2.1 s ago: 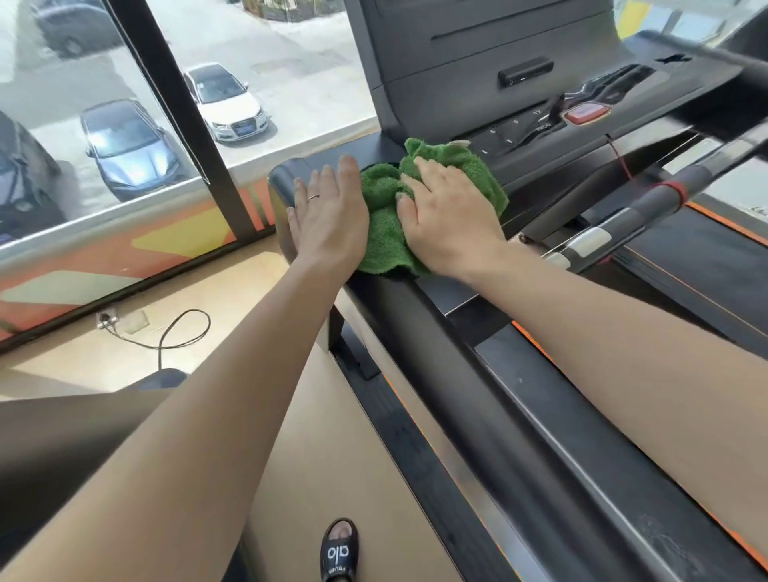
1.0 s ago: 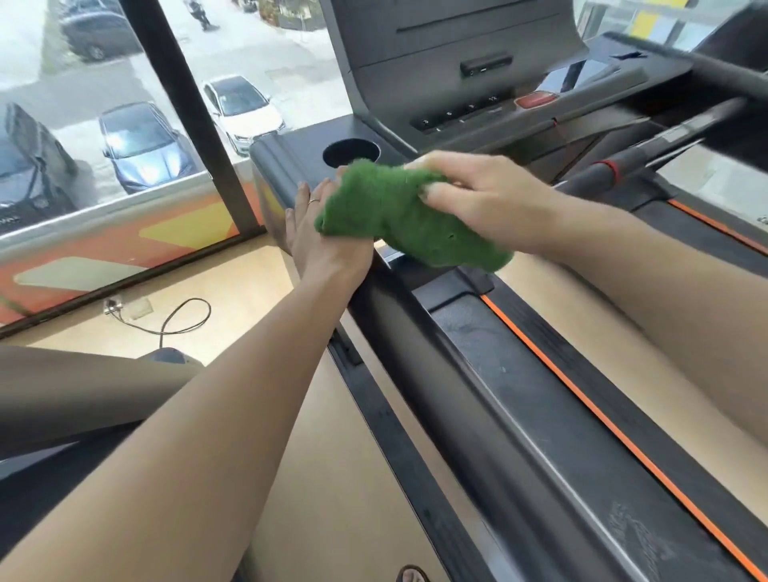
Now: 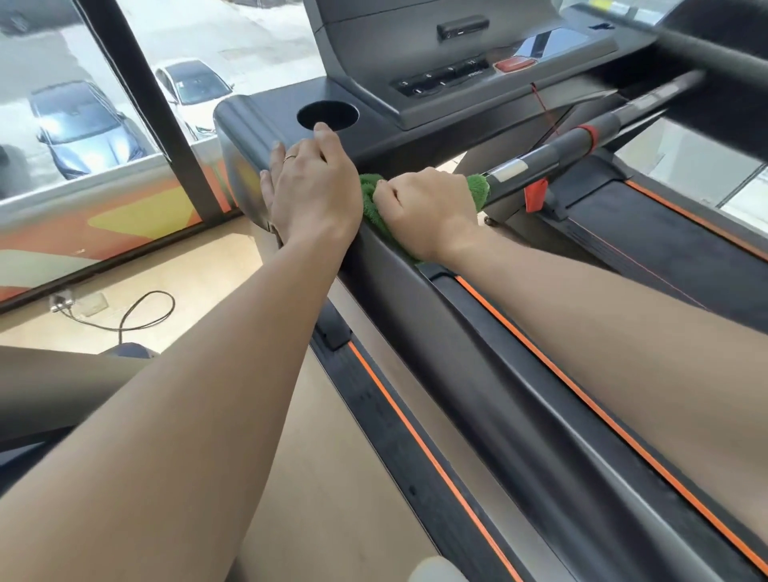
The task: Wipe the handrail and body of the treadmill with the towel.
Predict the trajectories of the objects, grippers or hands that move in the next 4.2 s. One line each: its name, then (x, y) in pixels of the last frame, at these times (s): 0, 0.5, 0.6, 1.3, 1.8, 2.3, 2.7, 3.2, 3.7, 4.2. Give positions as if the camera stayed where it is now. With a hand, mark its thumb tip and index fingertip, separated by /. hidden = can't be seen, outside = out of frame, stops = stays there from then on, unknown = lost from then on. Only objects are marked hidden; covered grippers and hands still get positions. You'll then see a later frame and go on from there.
green towel: (414, 204) (404, 198) (425, 207) (401, 198) (417, 240) (398, 204) (504, 355) (464, 329) outside (596, 430)
left hand: (314, 137)/(311, 133) (323, 137)/(320, 150) (336, 148)/(313, 156) (357, 218)/(315, 190) (358, 211)/(322, 183) (352, 214)/(329, 186) (347, 218)/(321, 188) (348, 247)/(317, 263) (374, 262)/(326, 273) (363, 234)/(330, 285)
right hand: (389, 177)/(412, 214) (406, 200)/(410, 220) (397, 196)/(407, 226) (407, 229)/(409, 225) (379, 202)/(382, 229) (421, 231)/(421, 245) (521, 357)/(525, 392) (485, 329)/(463, 362) (561, 470)/(536, 506) (528, 328)/(500, 382)

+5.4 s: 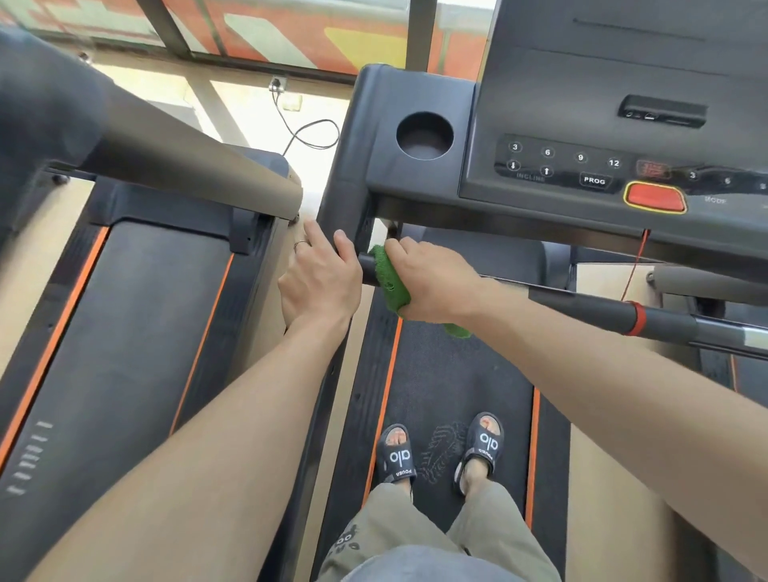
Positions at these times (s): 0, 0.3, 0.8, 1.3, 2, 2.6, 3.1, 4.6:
green towel: (396, 283) (426, 297) (361, 267) (412, 265) (464, 285) (585, 326) (603, 320) (673, 328)
left hand: (335, 233)/(314, 233) (336, 233)/(311, 225) (322, 229)/(313, 230) (322, 232)/(311, 233) (426, 225)/(399, 194) (496, 277)/(476, 283) (561, 261)/(552, 275) (634, 338)/(647, 315)
right hand: (396, 303)/(395, 259) (385, 302)/(396, 301) (374, 286)/(377, 263) (461, 290)/(445, 275) (507, 302)/(498, 282) (584, 340)/(579, 320) (633, 300)/(617, 286) (692, 266)/(697, 264)

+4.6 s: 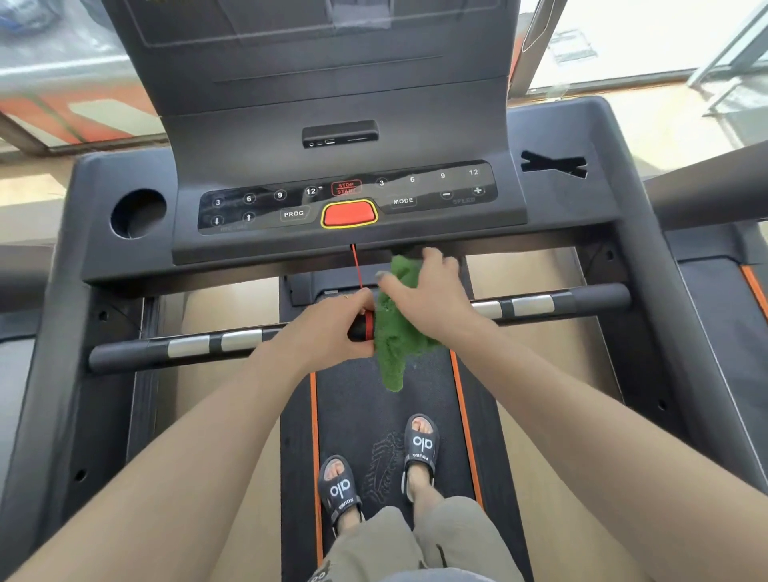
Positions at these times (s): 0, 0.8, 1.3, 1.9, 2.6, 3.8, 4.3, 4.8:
green towel: (398, 326) (384, 322) (421, 331) (398, 330) (405, 330) (545, 317) (551, 321) (544, 320)
left hand: (378, 343)/(371, 322) (374, 343)/(368, 320) (379, 341)/(366, 323) (383, 342)/(380, 313) (376, 342)/(365, 323) (475, 338)/(463, 303) (463, 326)/(462, 303) (482, 338)/(459, 310)
right hand: (381, 270)/(413, 259) (394, 345)/(394, 312) (418, 351)/(419, 334) (402, 318)/(405, 314) (418, 352)/(417, 324) (588, 319)/(571, 290) (594, 323)/(576, 311) (577, 322)/(559, 303)

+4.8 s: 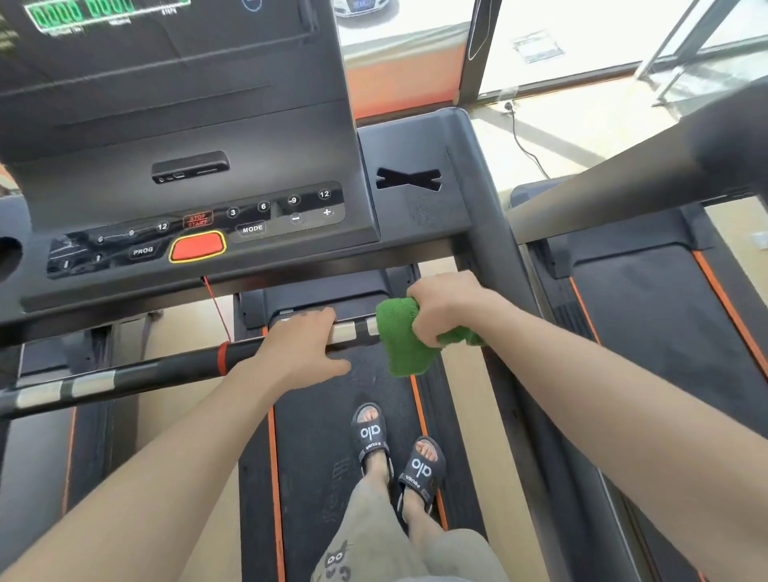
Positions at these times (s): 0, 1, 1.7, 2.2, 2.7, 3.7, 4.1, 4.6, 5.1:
green towel: (408, 335) (425, 191) (420, 140) (415, 166) (422, 141) (410, 161) (409, 141) (488, 238) (466, 185)
left hand: (349, 359)/(328, 331) (384, 150)/(389, 125) (420, 134)/(413, 107) (412, 214)/(408, 177) (421, 135)/(417, 110) (361, 158)/(353, 132) (362, 158)/(353, 131) (435, 217)/(436, 188) (416, 255)/(426, 235)
right hand: (437, 335)/(425, 316) (438, 186)/(476, 126) (427, 127)/(427, 105) (431, 206)/(427, 181) (434, 129)/(430, 111) (391, 210)/(395, 190) (403, 123)/(407, 102) (495, 284)/(513, 254) (475, 214)/(482, 181)

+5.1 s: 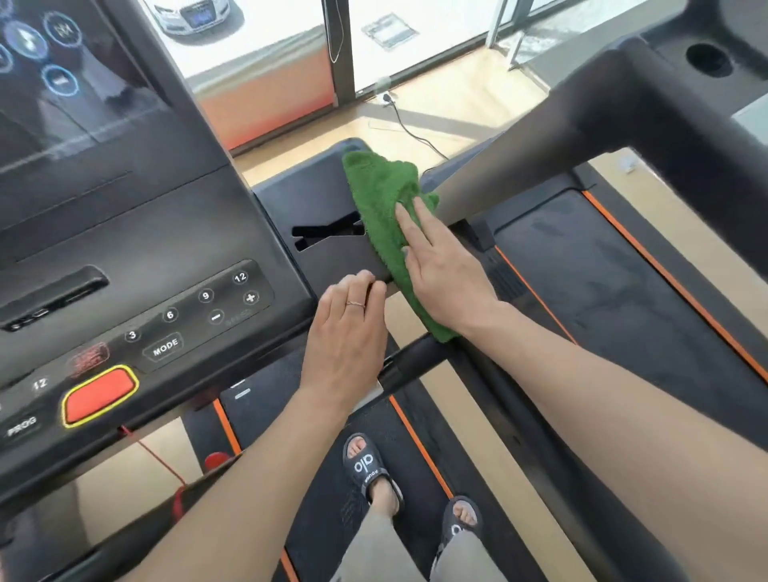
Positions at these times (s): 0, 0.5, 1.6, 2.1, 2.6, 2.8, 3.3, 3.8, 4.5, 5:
green towel: (390, 222) (413, 300) (502, 359) (458, 308) (487, 350) (468, 328) (625, 507) (523, 456) (575, 486) (625, 537)
left hand: (365, 313)/(367, 287) (373, 343)/(368, 360) (366, 339)/(366, 367) (367, 337)/(366, 368) (364, 341)/(367, 371) (364, 336)/(361, 362) (440, 398)/(412, 359) (438, 395)/(414, 356) (535, 448)/(512, 433) (606, 500)/(531, 474)
right hand: (409, 250)/(404, 212) (418, 335)/(427, 320) (524, 353)/(508, 336) (473, 276)/(460, 254) (488, 342)/(487, 297) (479, 290)/(477, 295) (621, 556)/(615, 485) (544, 516)/(517, 478) (613, 574)/(589, 512) (666, 578)/(642, 511)

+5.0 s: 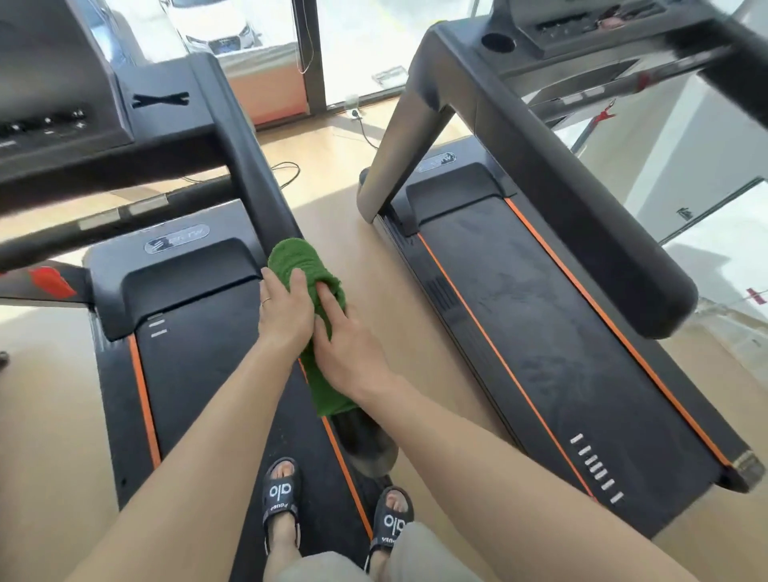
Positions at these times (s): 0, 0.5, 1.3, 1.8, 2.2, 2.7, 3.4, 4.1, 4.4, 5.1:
green towel: (312, 306) (352, 360) (363, 366) (351, 371) (369, 442) (389, 441) (612, 368) (580, 284) (607, 231) (624, 245)
left hand: (293, 269)/(262, 267) (307, 269)/(269, 264) (305, 279)/(267, 263) (302, 279)/(270, 266) (311, 284)/(270, 267) (323, 289)/(270, 274) (604, 308)/(611, 331) (567, 256)/(556, 264) (622, 208)/(600, 208) (625, 221)/(603, 208)
right hand: (315, 315)/(319, 280) (351, 374)/(364, 339) (335, 400)/(362, 364) (343, 423)/(348, 386) (393, 417)/(372, 422) (375, 430)/(372, 426) (662, 332)/(604, 321) (570, 276)/(561, 264) (631, 221)/(639, 217) (645, 207)/(623, 207)

